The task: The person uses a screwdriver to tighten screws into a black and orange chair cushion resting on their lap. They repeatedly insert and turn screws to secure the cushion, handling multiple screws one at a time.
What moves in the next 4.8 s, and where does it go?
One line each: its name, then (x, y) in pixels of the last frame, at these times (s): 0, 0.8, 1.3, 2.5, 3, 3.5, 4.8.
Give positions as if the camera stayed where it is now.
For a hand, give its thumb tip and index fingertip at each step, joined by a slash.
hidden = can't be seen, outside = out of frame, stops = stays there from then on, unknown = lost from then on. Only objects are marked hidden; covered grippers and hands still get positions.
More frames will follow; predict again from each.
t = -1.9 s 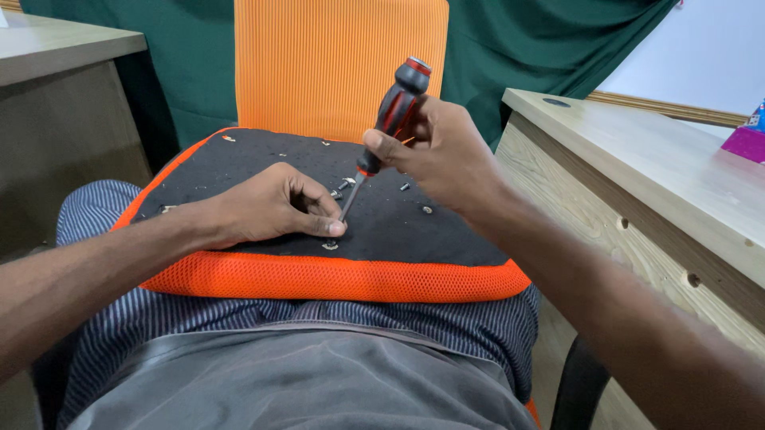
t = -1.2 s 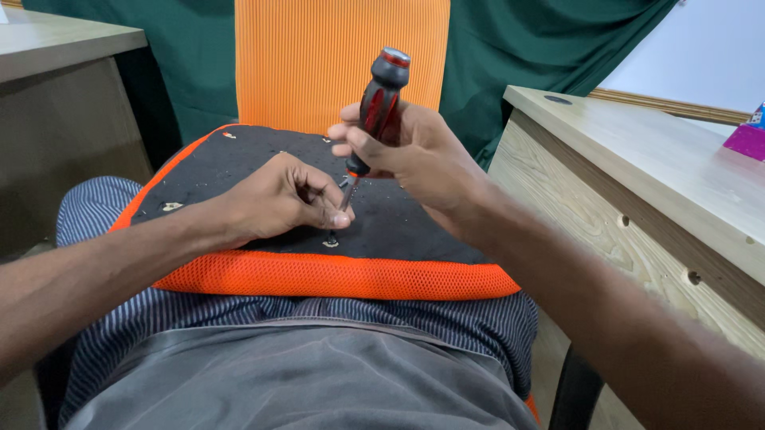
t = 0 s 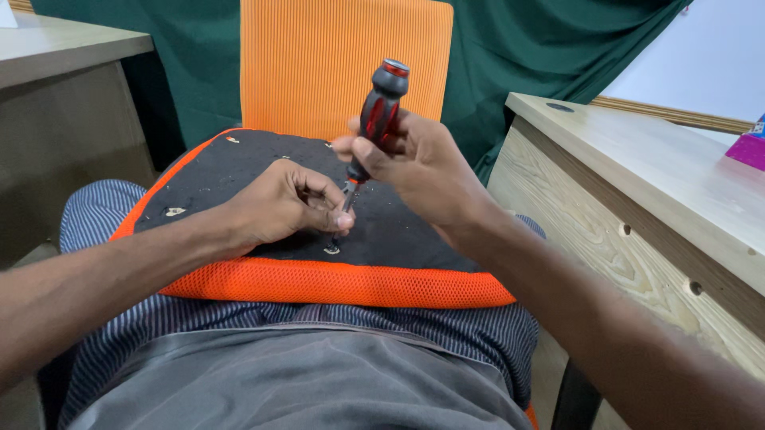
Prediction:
red and black screwdriver: (372, 131) (378, 133) (386, 134) (381, 134) (387, 135) (420, 115) (417, 234)
left hand: (348, 220)/(348, 223) (349, 225)/(350, 224) (349, 219)/(360, 223) (347, 220)/(354, 225) (347, 220)/(356, 226) (348, 216)/(358, 207) (337, 209)/(342, 209)
right hand: (356, 144)/(350, 129) (354, 170)/(369, 148) (362, 164)/(376, 148) (356, 159)/(366, 147) (364, 164)/(362, 148) (398, 145)/(400, 122) (424, 245)/(414, 233)

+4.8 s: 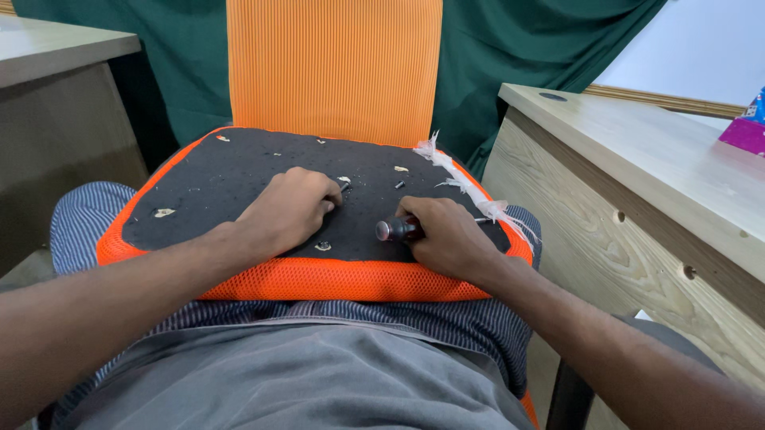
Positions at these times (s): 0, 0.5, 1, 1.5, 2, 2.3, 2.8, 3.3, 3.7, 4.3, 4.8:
red and black screwdriver: (410, 228) (410, 229) (410, 228) (409, 228) (410, 229) (409, 230) (409, 228) (419, 220) (472, 208) (514, 193) (534, 169)
black and orange chair cushion: (319, 209) (319, 209) (319, 209) (319, 209) (319, 209) (319, 209) (319, 209) (319, 209) (319, 209) (321, 206) (349, 206)
silver screw: hidden hidden hidden (312, 201) (311, 205) (320, 215) (335, 214) (219, 174) (189, 174) (187, 167) (209, 185)
left hand: (329, 206)/(335, 205) (316, 209)/(326, 209) (332, 199)/(334, 196) (325, 182)/(325, 181) (324, 193)/(312, 175) (322, 215)/(314, 209) (341, 221)/(348, 213) (229, 164)/(219, 172) (185, 161)/(188, 178) (179, 158)/(184, 164) (201, 173)/(195, 183)
right hand: (417, 239)/(407, 227) (416, 239)/(408, 230) (417, 239)/(408, 231) (417, 238)/(408, 229) (419, 239)/(409, 227) (418, 240)/(408, 228) (418, 238)/(407, 229) (428, 228)/(424, 217) (474, 219)/(489, 215) (495, 211)/(513, 204) (518, 186)/(515, 184)

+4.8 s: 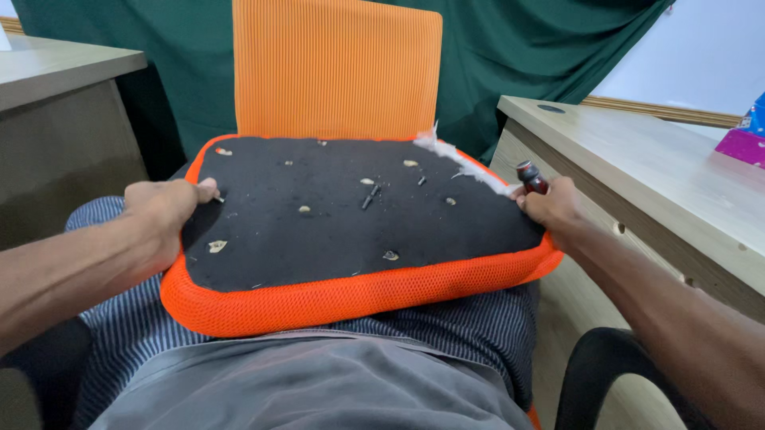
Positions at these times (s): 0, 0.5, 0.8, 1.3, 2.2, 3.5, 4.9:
red and black screwdriver: (537, 185) (507, 168) (492, 137) (332, 153) (291, 142) (264, 127) (241, 125)
black and orange chair cushion: (356, 221) (342, 230) stops
silver screw: (219, 198) (227, 214) (223, 224) (219, 230) stops
left hand: (211, 187)/(204, 196) (236, 211)/(237, 218) (235, 226)/(240, 229) (222, 245)/(224, 235) (221, 247)/(223, 244) (225, 248)/(223, 247) (227, 247)/(221, 250)
right hand: (521, 202)/(517, 199) (490, 169)/(510, 170) (464, 101)/(460, 151) (287, 156)/(281, 174) (249, 178)/(264, 159) (235, 159)/(259, 132) (213, 163)/(231, 170)

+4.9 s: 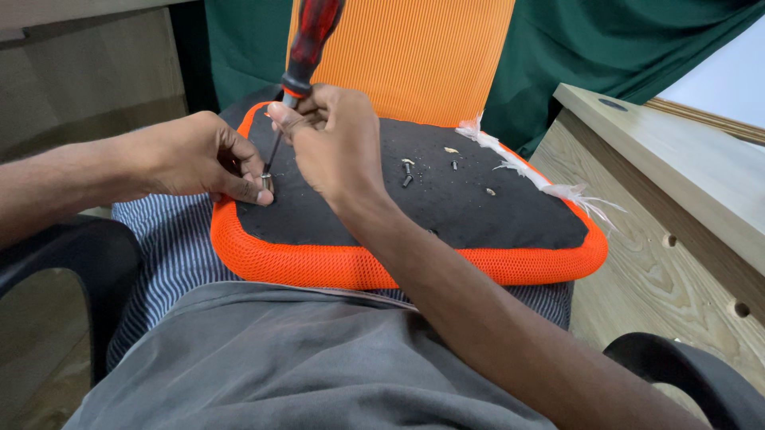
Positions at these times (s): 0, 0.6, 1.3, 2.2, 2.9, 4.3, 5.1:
red and black screwdriver: (300, 69) (286, 66) (284, 52) (282, 44) (296, 47) (286, 43) (303, 50)
left hand: (271, 198)/(264, 200) (275, 191)/(262, 199) (280, 196)/(266, 203) (285, 203)/(262, 207) (280, 182)/(276, 185) (276, 164)/(284, 175) (281, 177)/(278, 179)
right hand: (269, 107)/(284, 118) (260, 111)/(271, 110) (251, 70)/(277, 91) (270, 67)/(272, 65) (282, 74)/(280, 59) (276, 60)/(273, 52) (287, 62)/(286, 59)

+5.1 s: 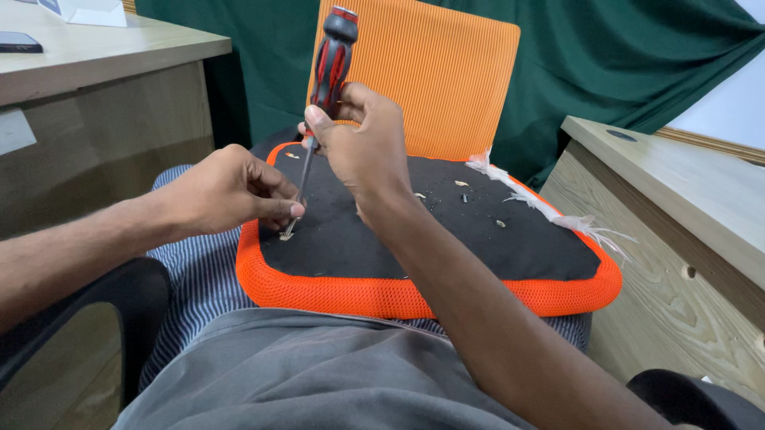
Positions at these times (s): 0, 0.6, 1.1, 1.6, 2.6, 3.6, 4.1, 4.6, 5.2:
red and black screwdriver: (324, 99) (324, 100) (333, 103) (315, 96) (395, 106) (377, 116) (354, 106) (348, 108) (311, 99)
left hand: (302, 210)/(299, 212) (301, 213)/(297, 216) (299, 228)/(294, 220) (301, 223)/(285, 211) (310, 224)/(273, 216) (299, 228)/(290, 217) (300, 227)/(290, 214) (294, 229)/(281, 225) (300, 231)/(268, 235)
right hand: (309, 110)/(309, 106) (321, 107)/(311, 99) (322, 112)/(320, 112) (306, 110)/(313, 98) (386, 104)/(387, 104) (363, 111)/(368, 112) (335, 108)/(354, 104) (328, 107)/(350, 101) (276, 112)/(329, 90)

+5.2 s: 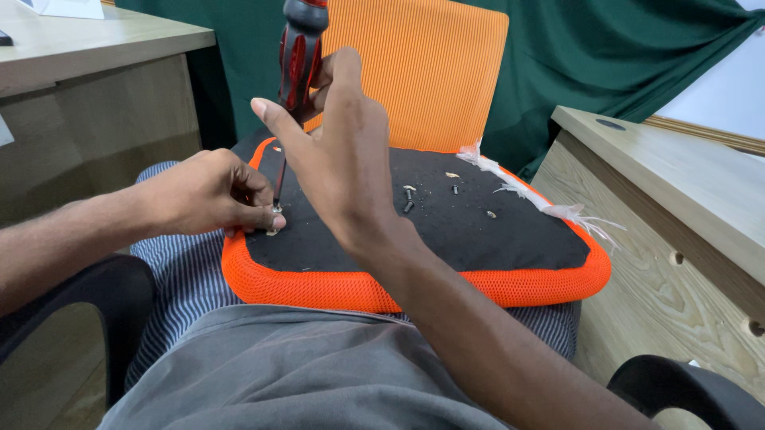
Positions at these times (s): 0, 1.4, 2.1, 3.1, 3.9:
red and black screwdriver: (294, 91) (554, 196) (581, 205) (567, 202) (565, 181)
black and orange chair cushion: (405, 216) (394, 220) (399, 220) (389, 220) (387, 208)
silver screw: (276, 214) (283, 207) (273, 195) (261, 192) (287, 192)
left hand: (288, 226)/(255, 231) (276, 220)/(278, 215) (276, 205)/(262, 211) (263, 200)/(263, 207) (284, 203)/(288, 205)
right hand: (258, 104)/(313, 81) (550, 217)/(578, 211) (578, 220)/(587, 218) (562, 222)/(575, 225) (554, 199)/(569, 207)

